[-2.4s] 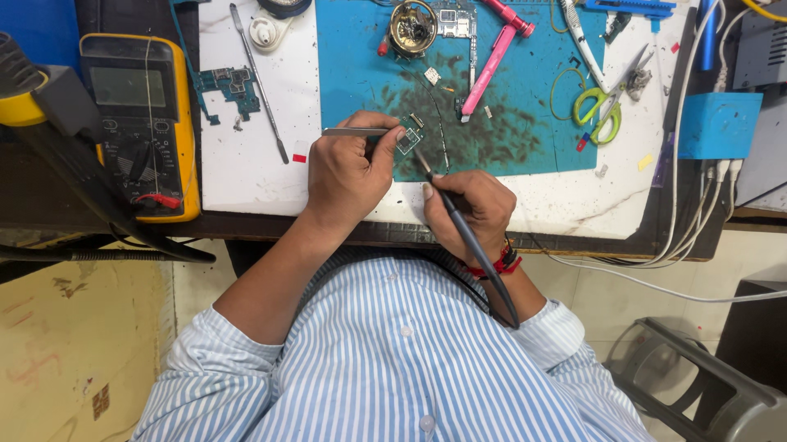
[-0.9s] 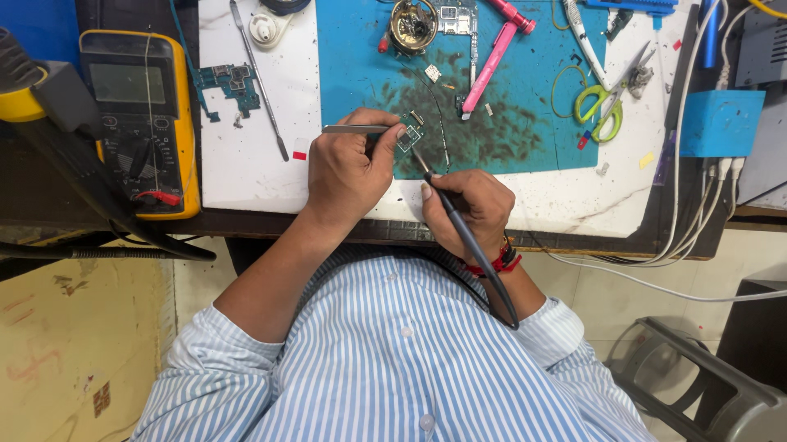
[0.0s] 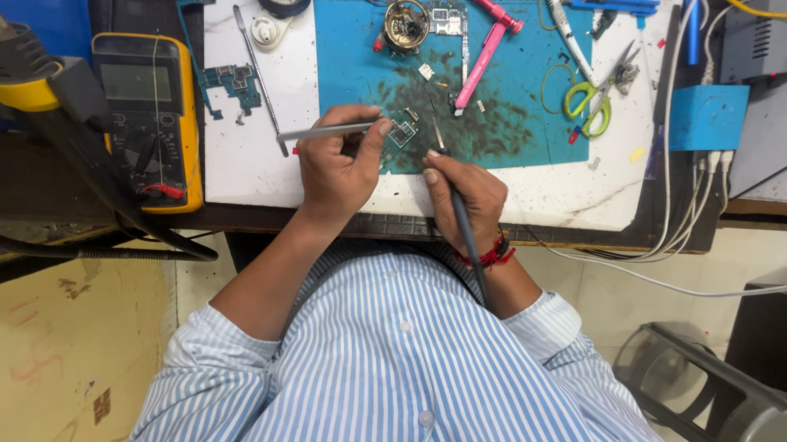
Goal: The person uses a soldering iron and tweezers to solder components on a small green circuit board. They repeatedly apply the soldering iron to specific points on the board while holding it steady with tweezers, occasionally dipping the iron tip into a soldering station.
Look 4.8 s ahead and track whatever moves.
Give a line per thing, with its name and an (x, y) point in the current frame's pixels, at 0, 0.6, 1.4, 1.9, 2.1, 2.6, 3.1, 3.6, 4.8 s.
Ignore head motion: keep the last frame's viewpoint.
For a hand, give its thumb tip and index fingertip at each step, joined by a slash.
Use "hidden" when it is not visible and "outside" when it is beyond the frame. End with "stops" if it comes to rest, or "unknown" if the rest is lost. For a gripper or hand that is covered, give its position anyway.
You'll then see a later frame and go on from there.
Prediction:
metal tweezers: (334, 130) (324, 165) (361, 144) (359, 147) (356, 143) (355, 144) stops
small green circuit board: (398, 136) (413, 145) (407, 137) stops
left hand: (386, 123)/(378, 116) (373, 158)/(370, 147) (398, 138)/(395, 124) (396, 139)/(392, 126) (395, 138)/(390, 128) stops
right hand: (428, 169)/(432, 153) (417, 169)/(434, 132) (439, 172)/(446, 159) (428, 173)/(435, 161) (427, 174)/(434, 162) (427, 175)/(434, 162) (428, 171)/(436, 159) (429, 171)/(437, 158) (424, 178)/(429, 164)

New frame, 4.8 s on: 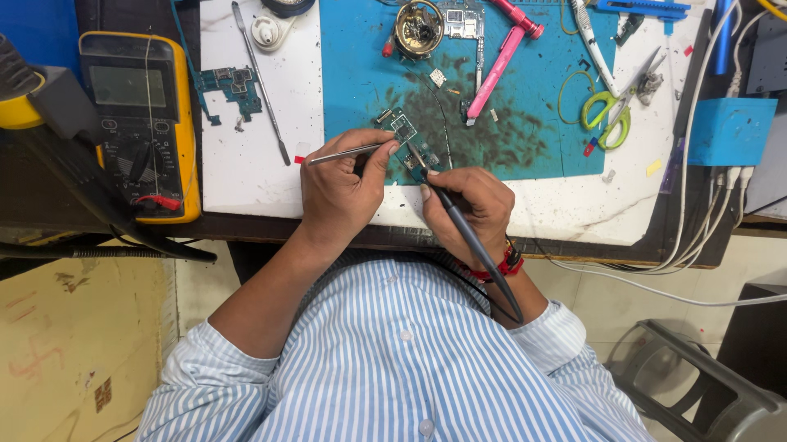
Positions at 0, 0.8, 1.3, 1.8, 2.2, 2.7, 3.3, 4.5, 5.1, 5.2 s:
black soldering iron: (459, 222) (455, 225) (455, 228) (463, 226) (451, 208) (443, 194) (441, 210) (464, 223) stops
metal tweezers: (350, 152) (351, 152) (351, 152) (352, 150) (341, 150) (326, 145) (330, 138) (360, 155) stops
small green circuit board: (407, 145) (407, 145) (408, 145) (408, 145) (407, 144) (398, 147) (402, 130) stops
left hand: (394, 145)/(387, 137) (394, 145)/(387, 137) (394, 146)/(387, 138) (393, 145)/(386, 138) (386, 141)/(380, 134) (377, 137)/(371, 128) (374, 126)/(367, 123) (402, 148)/(395, 142) stops
right hand: (427, 189)/(433, 176) (426, 193)/(430, 180) (424, 194)/(430, 181) (428, 192)/(432, 175) (421, 171)/(430, 140) (424, 157)/(411, 129) (432, 170)/(430, 147) (429, 186)/(439, 178) stops

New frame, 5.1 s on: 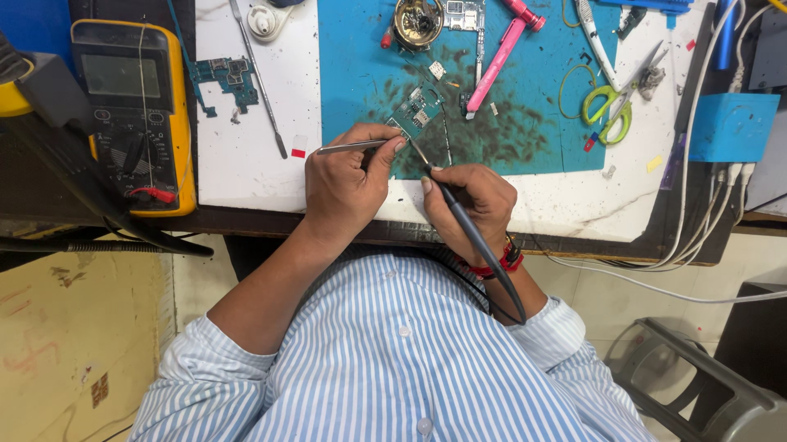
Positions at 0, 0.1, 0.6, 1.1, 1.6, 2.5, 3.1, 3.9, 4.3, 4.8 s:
left hand: (400, 140)/(393, 134) (401, 140)/(393, 134) (400, 139)/(392, 133) (400, 138)/(392, 134) (400, 138)/(393, 133) (399, 138)/(392, 133) (401, 138)/(392, 134) (401, 140)/(393, 133) (392, 138)/(388, 126) outside

